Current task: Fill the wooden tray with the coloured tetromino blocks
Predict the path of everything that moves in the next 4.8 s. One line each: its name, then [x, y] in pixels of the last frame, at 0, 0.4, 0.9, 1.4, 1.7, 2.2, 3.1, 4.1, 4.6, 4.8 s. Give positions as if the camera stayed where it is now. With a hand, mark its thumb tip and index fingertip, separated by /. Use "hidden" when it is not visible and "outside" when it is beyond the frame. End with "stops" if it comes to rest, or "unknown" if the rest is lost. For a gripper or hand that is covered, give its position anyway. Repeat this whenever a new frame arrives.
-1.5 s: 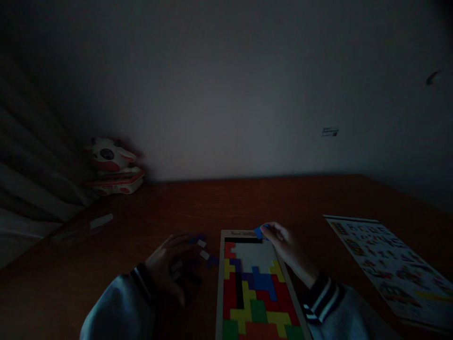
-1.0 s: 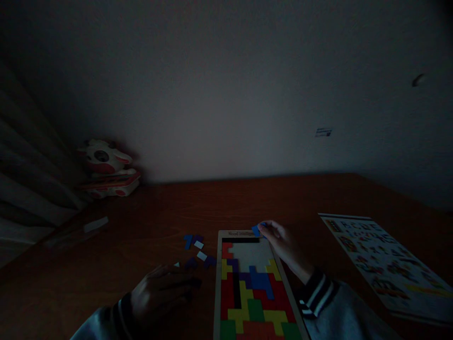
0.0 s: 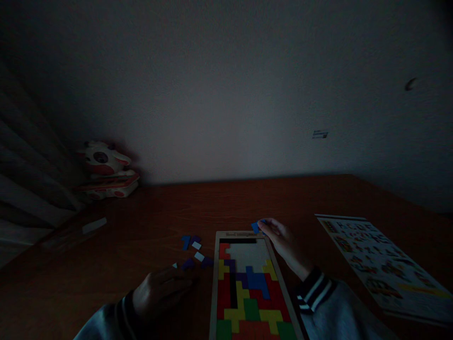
blue L-shaped block: [256, 228] [253, 230] [255, 235] [256, 239] [253, 237] [253, 235] [264, 245] [260, 241] [262, 246] [262, 246]
black straight block: [194, 277] [197, 270] [200, 240] [205, 246] [198, 245] [188, 243] [192, 247] [192, 247] [165, 238] [169, 240]
black straight block: hidden hidden [200, 240] [195, 241] [192, 242] [188, 243] [192, 247] [192, 247] [161, 234] [164, 234]
left hand: [183, 289]/[193, 282] [186, 286]/[199, 278] [197, 231]/[198, 225] [211, 231]/[214, 230] [201, 227]/[204, 229] [186, 230]/[184, 235] [194, 230]/[193, 238] [197, 234]/[197, 232] [161, 227]/[161, 226] [170, 237]/[163, 230]
right hand: [259, 222]/[259, 224] [254, 228]/[255, 227] [255, 231]/[254, 227] [255, 237]/[254, 236] [255, 234]/[253, 230] [256, 233]/[254, 231] [264, 250]/[258, 246] [261, 240]/[262, 236] [262, 254]/[261, 231] [268, 233]/[265, 229]

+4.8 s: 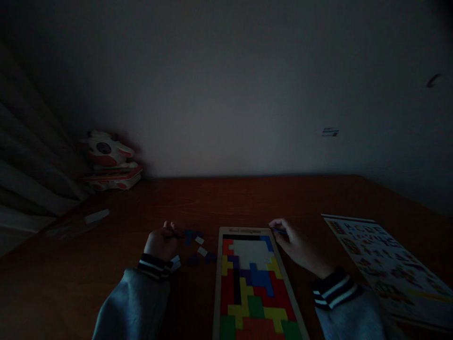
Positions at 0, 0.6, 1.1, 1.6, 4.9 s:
blue L-shaped block: [280, 231] [262, 235] [258, 237] [251, 242] [246, 261]
black straight block: [172, 233] [180, 226] [187, 231] hidden [207, 239]
black straight block: [167, 227] [174, 227] [182, 229] hidden [198, 234]
left hand: [173, 230]/[166, 224] [185, 224]/[182, 216] [195, 224]/[194, 219] unknown
right hand: [273, 231]/[270, 227] [262, 233]/[260, 234] [259, 236]/[258, 234] [257, 241]/[256, 240] [246, 255]/[242, 247]

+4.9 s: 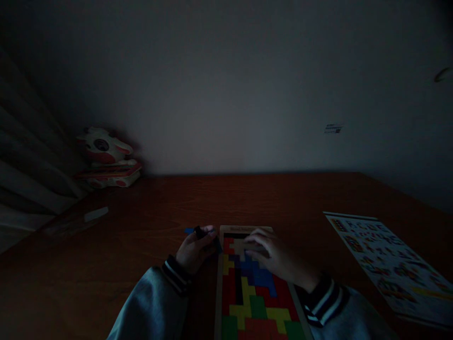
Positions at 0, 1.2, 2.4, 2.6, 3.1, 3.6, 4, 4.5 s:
black straight block: [208, 238] [239, 233] [242, 247] [242, 248] [241, 251] hidden hidden hidden
black straight block: [200, 232] hidden [189, 219] [185, 217] [174, 209] [185, 213] [193, 217] [221, 232]
purple block: [212, 256] [212, 256] [212, 256] [212, 256] [212, 256] [212, 256] [209, 256] [231, 237]
left hand: [217, 234]/[212, 229] [225, 237]/[225, 232] [185, 211]/[192, 211] [179, 211]/[186, 211] [172, 207]/[177, 206] unknown
right hand: [248, 254]/[244, 245] [250, 236]/[246, 227] [242, 255]/[241, 239] [239, 259]/[237, 242] [243, 241]/[244, 242] [210, 264]/[212, 251] [206, 263]/[206, 256] [234, 234]/[235, 232]

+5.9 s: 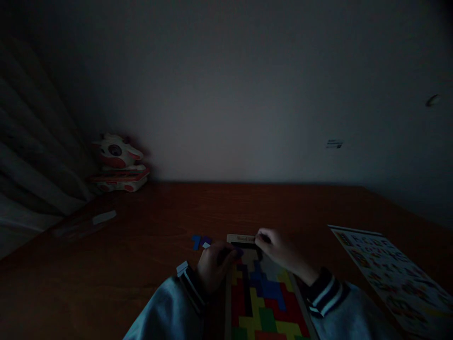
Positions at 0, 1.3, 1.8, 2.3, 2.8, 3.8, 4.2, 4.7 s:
black straight block: [259, 253] [263, 261] [262, 265] hidden hidden hidden hidden hidden
black straight block: hidden hidden hidden [244, 246] [236, 238] [240, 241] [242, 252] [249, 253]
purple block: [238, 253] hidden hidden [250, 256] [251, 249] [244, 259] stops
left hand: [237, 253]/[238, 255] [262, 292]/[265, 294] [259, 285]/[262, 288] [246, 256]/[249, 256] [238, 245]/[234, 234] [240, 250]/[239, 246] [241, 257]/[242, 257] [239, 259]/[242, 258]
right hand: [256, 237]/[258, 247] [258, 251]/[258, 245] [260, 252]/[257, 247] [254, 256]/[251, 255] [255, 249]/[250, 244] [254, 254]/[252, 253] [255, 265]/[253, 254] [255, 259]/[251, 251]

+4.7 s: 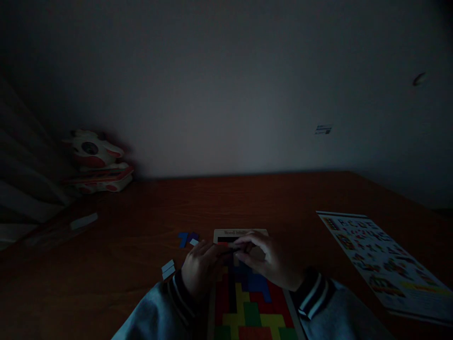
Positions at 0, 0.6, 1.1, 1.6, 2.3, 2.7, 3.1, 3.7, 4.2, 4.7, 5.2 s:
black straight block: [234, 247] [245, 228] [245, 227] [244, 228] [246, 227] [248, 225] [249, 223] [248, 225] stops
blue L-shaped block: [183, 239] [183, 239] [184, 234] [232, 250] [231, 250] [218, 236] [222, 238] [236, 245] [254, 223] stops
left hand: [225, 254]/[228, 253] [179, 244]/[185, 238] [189, 241]/[191, 232] [236, 256]/[239, 248] [234, 257]/[235, 244] [221, 241]/[218, 232] [223, 244]/[222, 235] [234, 259]/[233, 243] [196, 246]/[199, 241] [208, 246]/[211, 248] [203, 240]/[208, 238]
right hand: [239, 254]/[235, 245] [255, 227]/[252, 228] [254, 225]/[252, 227] [254, 226]/[252, 227] [255, 224]/[254, 225] [258, 222]/[256, 224] [259, 223]/[256, 222] [239, 249]/[238, 251] [255, 226]/[253, 230] stops

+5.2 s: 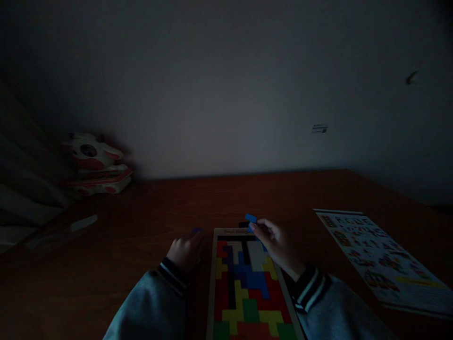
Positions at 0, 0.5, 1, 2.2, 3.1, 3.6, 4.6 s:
black straight block: [244, 225] [245, 224] [246, 225] [247, 225] [249, 225] [262, 222] [261, 221]
left hand: [202, 239]/[207, 237] [236, 245]/[242, 243] [232, 255]/[240, 246] unknown
right hand: [252, 224]/[252, 229] [253, 224]/[251, 229] [253, 224]/[252, 228] [255, 225]/[253, 229] [256, 224]/[255, 227] [259, 223]/[259, 230] [245, 242]/[246, 249]

